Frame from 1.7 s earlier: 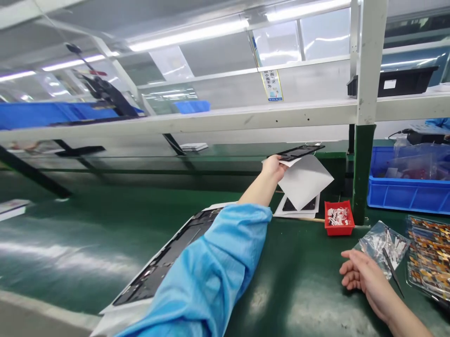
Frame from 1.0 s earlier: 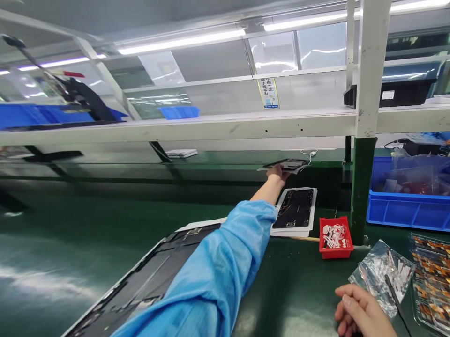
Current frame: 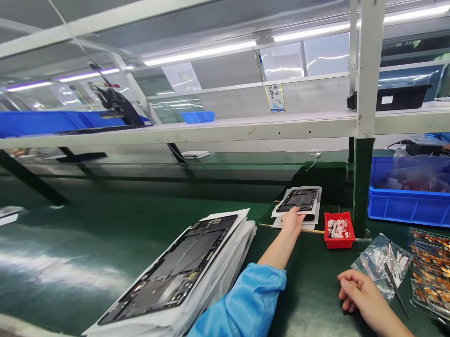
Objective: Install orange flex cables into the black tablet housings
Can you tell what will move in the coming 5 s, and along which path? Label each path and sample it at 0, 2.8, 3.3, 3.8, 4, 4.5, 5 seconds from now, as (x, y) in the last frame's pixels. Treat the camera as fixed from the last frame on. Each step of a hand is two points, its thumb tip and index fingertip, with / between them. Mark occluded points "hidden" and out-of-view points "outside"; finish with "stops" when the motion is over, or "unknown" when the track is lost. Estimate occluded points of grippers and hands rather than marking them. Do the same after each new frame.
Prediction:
black tablet housing with orange cables on white foam sheet: (299, 200) (242, 230) stops
black tablet housing on white foam sheet: (177, 265) (176, 268) (189, 249) (219, 255) (230, 256) (274, 227) (239, 259)
left hand: (294, 200)/(296, 200) (167, 317)/(160, 325) (200, 266)/(200, 274) (247, 275)/(252, 272) (194, 263)/(208, 251) (198, 264)/(199, 258) (176, 252)/(189, 237)

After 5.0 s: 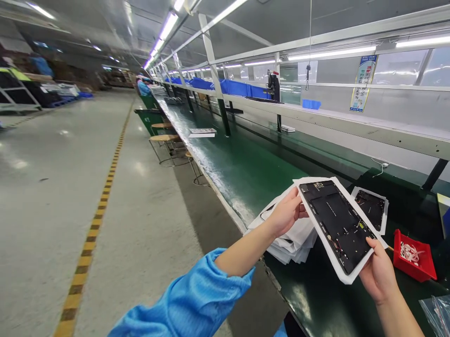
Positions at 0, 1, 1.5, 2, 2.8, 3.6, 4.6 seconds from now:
black tablet housing on white foam sheet: (337, 223) (368, 248) (386, 294) outside (421, 314) (416, 289) (415, 293)
black tablet housing: hidden (299, 216) (297, 202) stops
left hand: (310, 195)/(312, 189) (298, 181)/(298, 179) (305, 176)/(304, 176) (334, 220)/(335, 215) (360, 282)/(354, 288) (376, 288)/(376, 289) (372, 288)/(366, 290)
right hand: (365, 237)/(359, 230) (399, 256)/(391, 241) unknown

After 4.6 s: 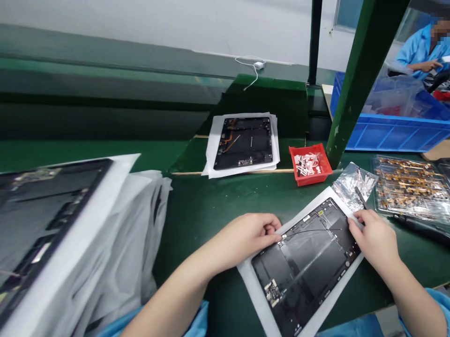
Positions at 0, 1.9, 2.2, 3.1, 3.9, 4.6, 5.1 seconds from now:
black tablet housing on white foam sheet: (307, 266) (320, 261) stops
orange flex cable: hidden (412, 176) (435, 158) (347, 187) (334, 206) (327, 202) (324, 203)
right hand: (353, 219)/(354, 219) (409, 178)/(412, 172) (429, 162)/(424, 166) (350, 180)/(351, 177) (329, 213)/(325, 215) (327, 204)/(330, 223) (328, 204)/(332, 224)

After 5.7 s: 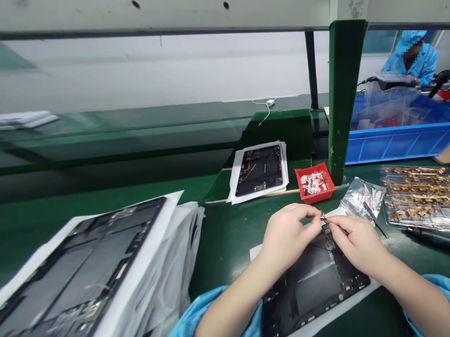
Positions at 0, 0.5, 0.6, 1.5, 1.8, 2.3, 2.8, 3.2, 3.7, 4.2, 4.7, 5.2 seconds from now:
orange flex cable: (324, 219) (330, 213) (330, 211) (336, 205) (338, 209) (335, 216) (334, 211) (343, 214) (342, 213) (341, 215) (340, 218) (338, 218)
left hand: (314, 218)/(319, 220) (308, 182)/(312, 182) (311, 185)/(314, 185) (321, 202)/(328, 192) (333, 209)/(336, 208) (334, 215)/(335, 219) (291, 179)/(295, 182) (330, 208)/(333, 207) (338, 216)/(337, 216) (336, 217)/(335, 220) (335, 218)/(338, 221) (326, 202)/(330, 204)
right hand: (333, 226)/(324, 232) (333, 215)/(334, 229) (334, 215)/(335, 229) (337, 214)/(336, 220) (339, 213)/(335, 218) (338, 222)/(329, 226) (334, 225)/(331, 229) (340, 209)/(340, 208) (340, 212)/(339, 203) (337, 217)/(338, 205) (335, 223)/(333, 209) (335, 221)/(335, 213)

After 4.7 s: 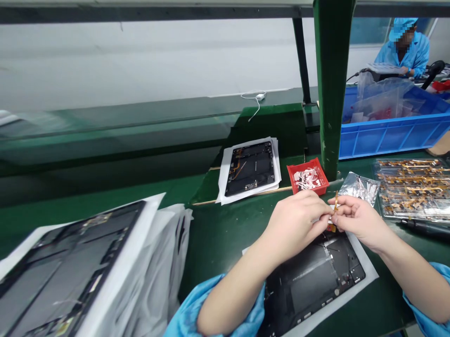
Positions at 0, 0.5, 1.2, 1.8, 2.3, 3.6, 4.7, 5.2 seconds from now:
orange flex cable: (334, 214) (332, 215) (329, 214) (334, 206) (334, 207) (336, 204) (334, 209) (332, 218)
left hand: (329, 215)/(332, 218) (319, 199)/(323, 201) (298, 179)/(298, 183) (334, 209)/(331, 212) (329, 210)/(330, 215) (332, 208)/(332, 213) (304, 190)/(307, 194) (302, 180)/(306, 181)
right hand: (329, 220)/(327, 206) (328, 218)/(329, 210) (328, 213)/(337, 216) (334, 205)/(342, 210) (333, 207)/(340, 211) (333, 205)/(340, 210) (331, 213)/(338, 215) (328, 221)/(324, 212)

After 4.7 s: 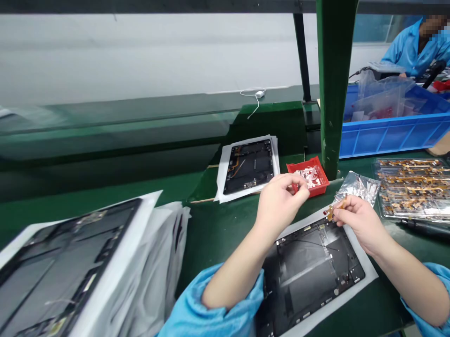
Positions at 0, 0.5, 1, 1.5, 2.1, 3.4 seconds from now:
orange flex cable: (334, 209) (332, 218) (314, 226) (310, 232) (306, 236) (307, 240)
left hand: (304, 189)/(307, 192) (302, 179)/(306, 180) (314, 237)/(322, 230) (304, 244)/(308, 232) (302, 245)/(308, 237) (302, 247)/(304, 263)
right hand: (331, 212)/(338, 214) (328, 220)/(324, 211) (332, 235)/(316, 236) (330, 232)/(317, 230) (329, 235)/(315, 233) (307, 251)/(309, 248)

